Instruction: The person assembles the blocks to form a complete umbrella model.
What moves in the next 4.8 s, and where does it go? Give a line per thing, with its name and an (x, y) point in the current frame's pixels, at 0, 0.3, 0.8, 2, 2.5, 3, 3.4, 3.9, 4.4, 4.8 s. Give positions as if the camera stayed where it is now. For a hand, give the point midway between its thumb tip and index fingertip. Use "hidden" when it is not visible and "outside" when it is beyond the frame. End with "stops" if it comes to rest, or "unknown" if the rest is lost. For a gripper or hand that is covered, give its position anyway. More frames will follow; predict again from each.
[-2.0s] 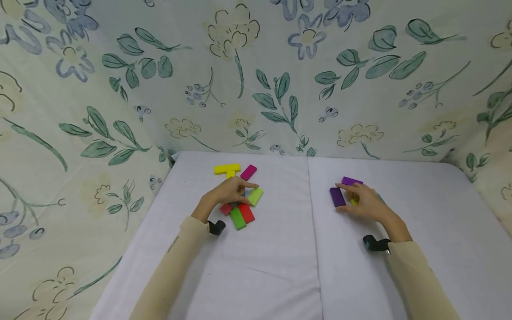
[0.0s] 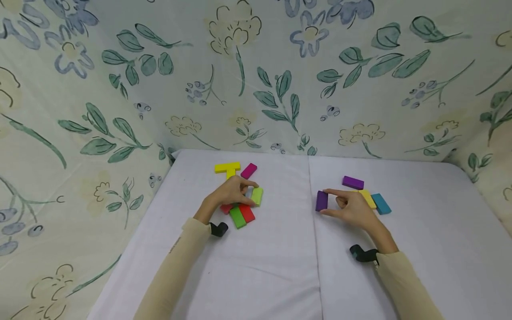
light green block: (257, 196) (264, 189) (281, 190) (285, 192) stops
dark purple block: (322, 201) (309, 205) (289, 215) (283, 213) stops
left hand: (262, 196) (270, 191) (287, 191) stops
right hand: (326, 204) (314, 209) (293, 217) (290, 214) stops

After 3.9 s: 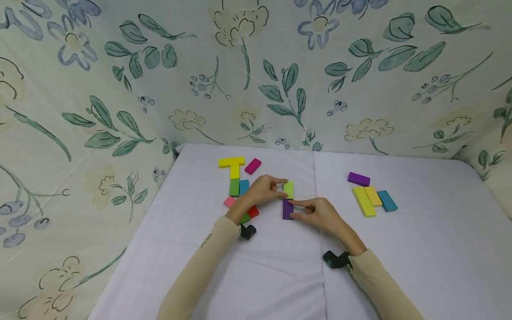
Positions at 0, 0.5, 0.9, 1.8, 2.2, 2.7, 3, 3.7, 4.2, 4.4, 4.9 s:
blue block: (387, 201) (387, 201) (387, 201) (387, 201) (387, 200) (388, 202) (388, 205) (388, 207) (375, 204) (343, 209) (295, 229)
left hand: (293, 188) (292, 188) (292, 188) (292, 188) (292, 188) (292, 190) (292, 200) stops
right hand: (295, 211) (295, 210) (296, 210) (396, 197) (393, 200) (393, 203) (395, 205) (397, 207) (385, 205) (352, 211) (301, 231)

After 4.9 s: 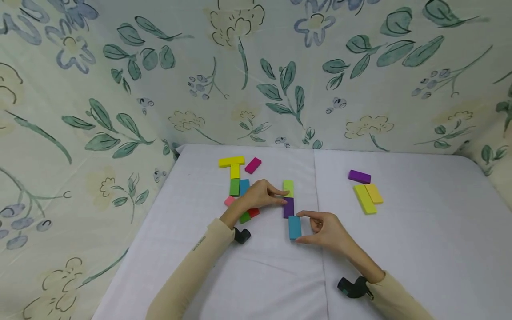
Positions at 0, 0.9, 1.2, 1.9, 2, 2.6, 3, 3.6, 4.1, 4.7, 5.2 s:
long yellow block: (232, 161) (232, 161) (232, 161) (232, 161) (232, 161) (232, 161) (232, 161) (232, 161) (232, 161) (232, 158) (270, 160)
left hand: (291, 199) (291, 198) (291, 198) (291, 199) (292, 199) (291, 199) (288, 186) (233, 159) (231, 162) (231, 158) (268, 159)
right hand: (301, 230) (293, 231) (291, 230) (290, 231) (291, 230) (293, 222) stops

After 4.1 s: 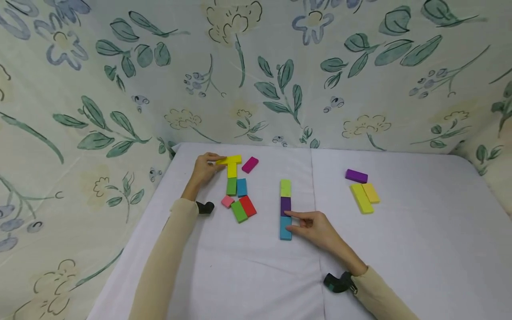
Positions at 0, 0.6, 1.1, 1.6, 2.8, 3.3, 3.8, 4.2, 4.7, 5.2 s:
long yellow block: (229, 160) (229, 158) (268, 159) (274, 172) (274, 175) (273, 176) (279, 174) stops
left hand: (228, 161) (228, 157) (266, 159) (274, 170) (273, 176) (273, 176) unknown
right hand: (290, 222) (291, 223) (290, 222) (290, 222) (290, 222) (290, 222) (290, 222) (290, 222) (297, 217) (357, 197)

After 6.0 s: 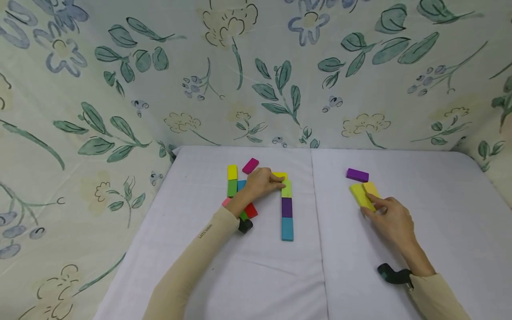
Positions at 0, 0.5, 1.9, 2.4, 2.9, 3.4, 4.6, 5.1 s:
long pale yellow block: (362, 198) (355, 200) (344, 193) (319, 176) (302, 177) stops
right hand: (371, 203) (367, 205) (354, 195) (328, 176) (310, 176) (309, 177) (308, 178) (320, 172)

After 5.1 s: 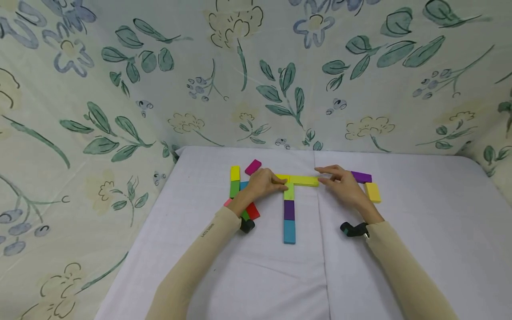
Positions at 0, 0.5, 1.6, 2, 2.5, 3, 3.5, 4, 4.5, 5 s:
orange-yellow block: (374, 192) (374, 192) (372, 194) (361, 193) (356, 192) (342, 183) (327, 177) stops
right hand: (323, 174) (369, 178) (379, 197) (369, 195) (363, 194) (348, 184) (334, 176) (333, 176) (333, 175) (336, 172)

